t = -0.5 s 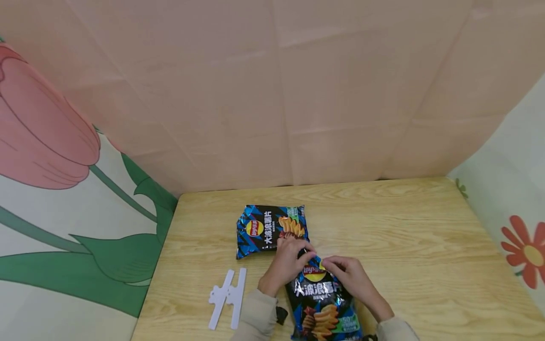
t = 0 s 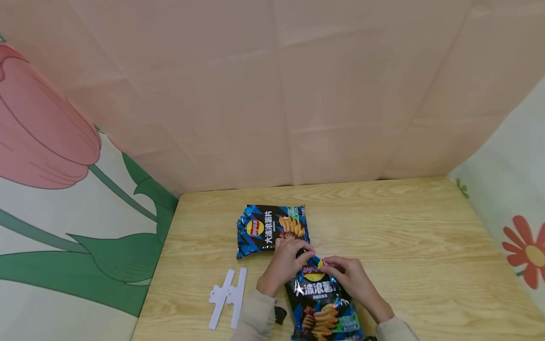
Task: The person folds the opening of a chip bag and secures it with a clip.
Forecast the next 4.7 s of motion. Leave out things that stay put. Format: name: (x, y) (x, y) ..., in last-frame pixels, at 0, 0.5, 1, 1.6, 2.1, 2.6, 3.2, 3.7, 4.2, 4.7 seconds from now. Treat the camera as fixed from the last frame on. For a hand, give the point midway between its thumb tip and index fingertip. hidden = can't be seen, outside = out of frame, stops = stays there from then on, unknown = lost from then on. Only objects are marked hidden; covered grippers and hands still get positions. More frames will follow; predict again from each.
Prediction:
left hand: (326, 253) (324, 251) (324, 251) (325, 251) (322, 251) (310, 247) (296, 248) (286, 252) (277, 256) (272, 262)

